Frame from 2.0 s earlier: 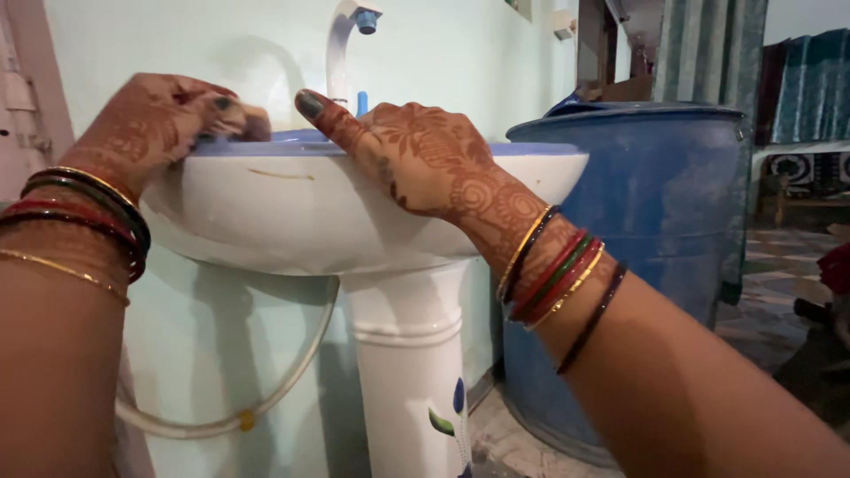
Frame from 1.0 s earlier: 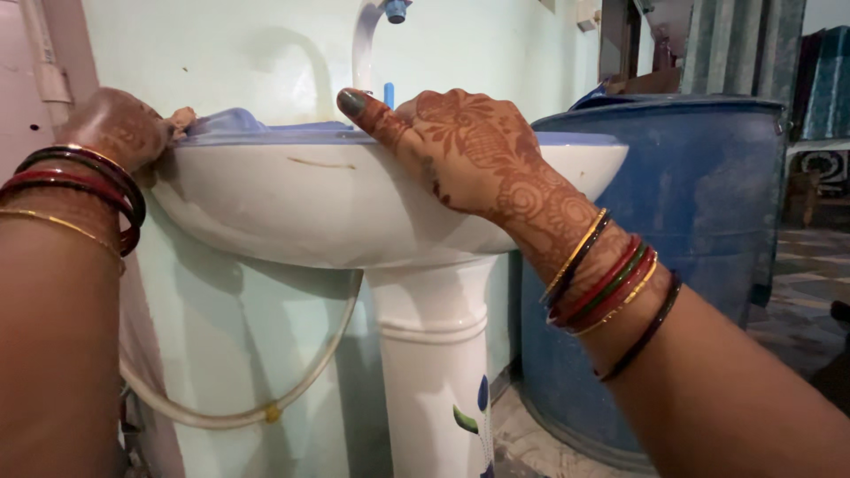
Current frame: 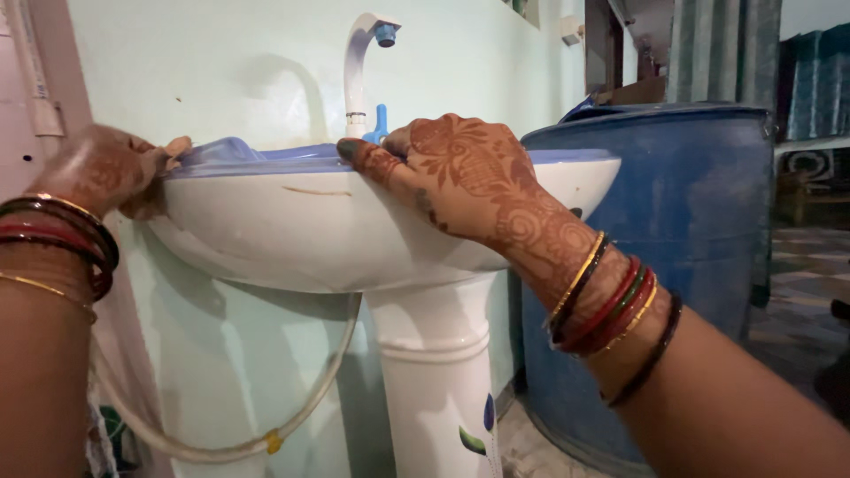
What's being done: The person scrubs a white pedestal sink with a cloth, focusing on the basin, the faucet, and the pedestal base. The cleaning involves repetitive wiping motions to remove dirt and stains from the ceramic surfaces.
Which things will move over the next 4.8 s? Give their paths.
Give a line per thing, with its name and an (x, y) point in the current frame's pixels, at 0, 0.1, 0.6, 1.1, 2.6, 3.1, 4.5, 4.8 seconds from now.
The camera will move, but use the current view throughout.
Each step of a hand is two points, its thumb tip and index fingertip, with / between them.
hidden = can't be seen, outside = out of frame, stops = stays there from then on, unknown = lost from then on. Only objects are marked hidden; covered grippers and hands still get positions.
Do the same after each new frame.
small tan cleaning cloth: (170, 155) (168, 154) (194, 149) (211, 135) (269, 145) (255, 141) (165, 157) (188, 159)
left hand: (182, 151)/(160, 189) (177, 156)/(159, 185) (202, 145)/(185, 173) (205, 121)/(205, 145) (265, 147)/(271, 150) (255, 139)/(253, 148) (161, 192)/(179, 152) (186, 157)/(199, 151)
right hand: (354, 154)/(392, 163) (355, 154)/(393, 163) (372, 148)/(372, 151) (288, 178)/(349, 165) (290, 187)/(345, 176) (288, 186)/(349, 178) (292, 183)/(355, 176) (281, 186)/(352, 177)

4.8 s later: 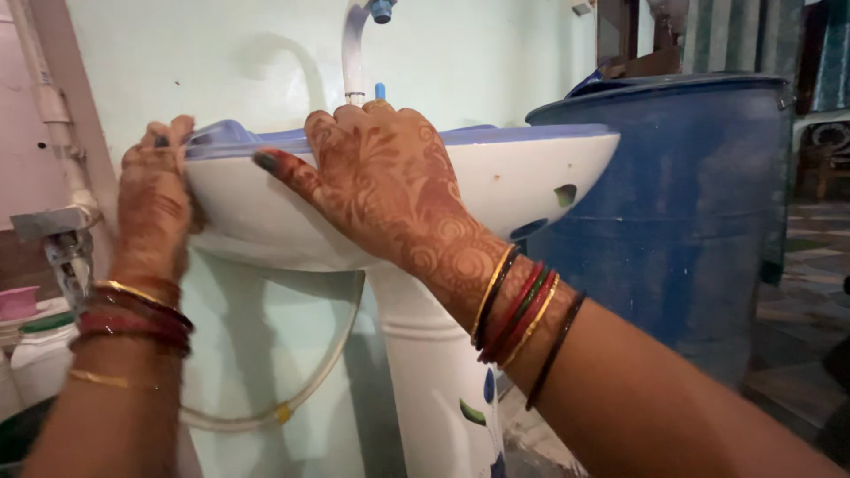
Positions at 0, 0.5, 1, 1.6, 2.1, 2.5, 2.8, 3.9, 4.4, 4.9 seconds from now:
small tan cleaning cloth: (177, 135) (302, 119) (250, 124) (403, 127) (481, 118) (503, 121) (524, 124) hidden (606, 119) (448, 123)
left hand: (174, 133)/(188, 127) (319, 127)/(299, 131) (238, 115)/(232, 130) (381, 126)/(366, 126) (479, 120)/(432, 142) (577, 116)/(553, 135) (500, 156)/(500, 123) (599, 150)/(589, 140) (597, 158)/(589, 134) (422, 177)/(453, 157)
right hand: (263, 159)/(340, 152) (282, 152)/(339, 98) (460, 120)/(465, 140) (497, 96)/(495, 88) (600, 84)/(563, 94) (614, 99)/(588, 85) (601, 144)/(593, 122) (794, 204)/(716, 181) (758, 208)/(678, 196) (616, 160)/(573, 125)

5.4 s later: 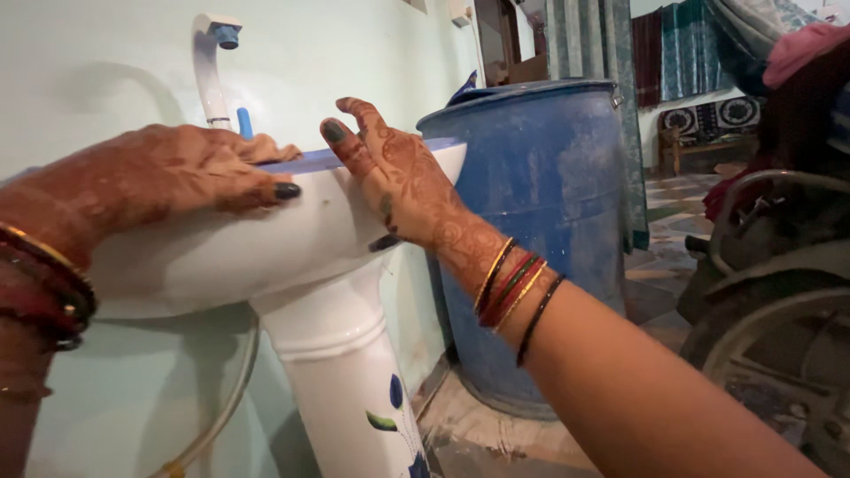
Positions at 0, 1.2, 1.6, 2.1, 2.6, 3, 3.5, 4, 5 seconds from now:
small tan cleaning cloth: (263, 150) (126, 160) (155, 162) (212, 162) (265, 161) (158, 151) (327, 136) (215, 155) (462, 150)
left hand: (288, 191)/(294, 162) (108, 147)/(140, 164) (138, 167)/(159, 163) (302, 148)/(296, 160) (282, 150)/(281, 167) (139, 151)/(152, 153) (327, 133)/(301, 149) (212, 182)/(183, 163) (457, 185)/(455, 127)
right hand: (330, 128)/(346, 105) (325, 130)/(344, 163) (331, 139)/(342, 155) (327, 122)/(362, 88) (332, 121)/(373, 82) (330, 133)/(347, 136) (351, 148)/(345, 131) (344, 119)/(351, 117) (563, 181)/(524, 151)

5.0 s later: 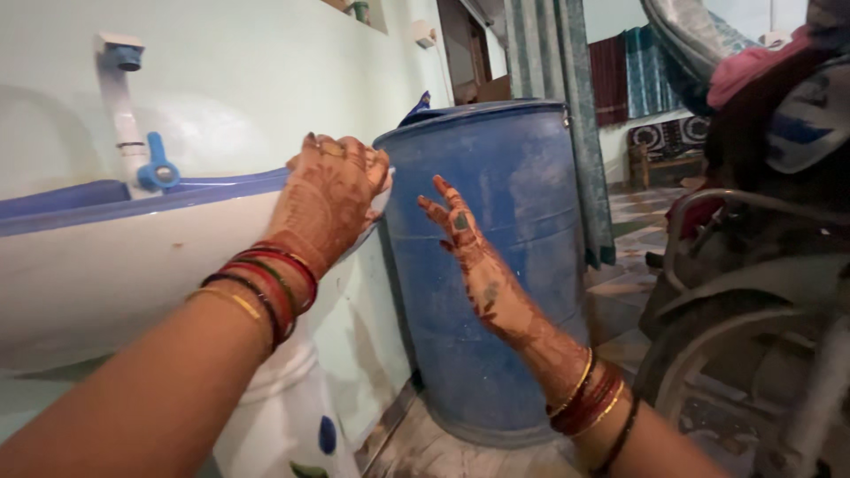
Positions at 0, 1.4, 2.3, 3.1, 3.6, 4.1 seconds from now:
small tan cleaning cloth: (377, 179) (309, 229) (151, 186) (189, 180) outside outside
left hand: (374, 216)/(367, 155) (262, 298)/(340, 257) (109, 230)/(182, 223) (193, 181)/(169, 200) outside outside
right hand: (464, 214)/(437, 180) (420, 240)/(392, 219) (252, 212)/(285, 164) (195, 180)/(222, 200) (175, 177)/(220, 210) (173, 178)/(221, 210)

